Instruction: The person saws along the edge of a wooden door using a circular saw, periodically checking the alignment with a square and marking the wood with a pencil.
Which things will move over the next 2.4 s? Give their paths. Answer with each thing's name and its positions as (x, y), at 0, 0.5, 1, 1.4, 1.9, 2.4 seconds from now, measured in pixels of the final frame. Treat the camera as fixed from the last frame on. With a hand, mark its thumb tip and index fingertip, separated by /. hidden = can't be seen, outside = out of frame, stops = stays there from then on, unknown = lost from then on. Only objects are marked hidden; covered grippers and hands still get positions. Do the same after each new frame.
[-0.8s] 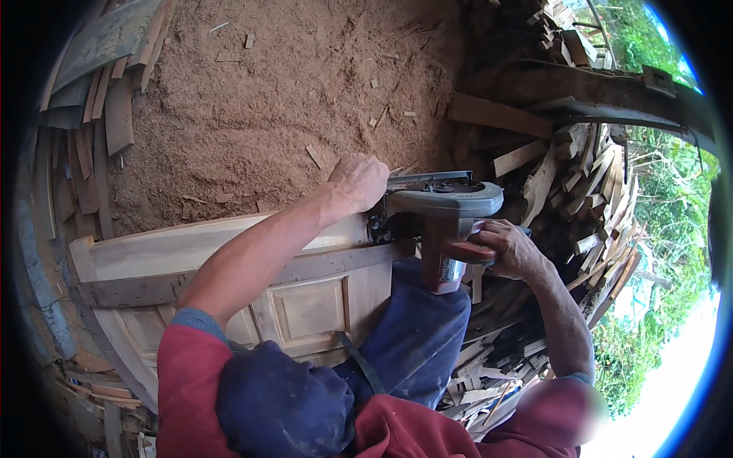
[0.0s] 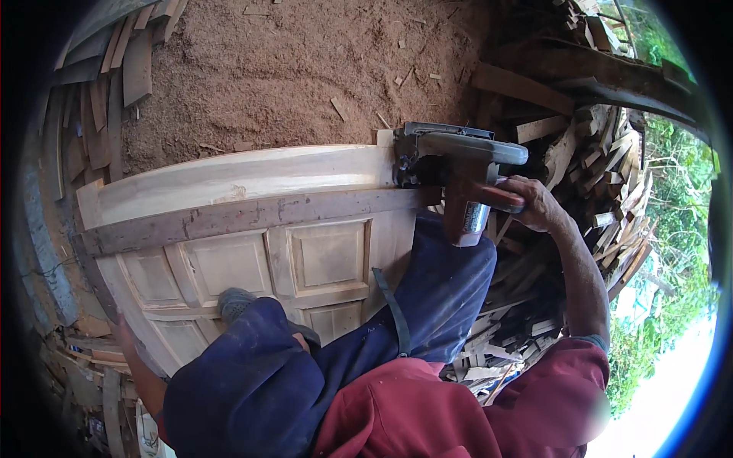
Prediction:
left hand: (117, 309)/(105, 312) (114, 303)/(102, 312) (123, 311)/(111, 315) (124, 314)/(106, 318) (124, 323)/(111, 315) (108, 303)/(92, 291)

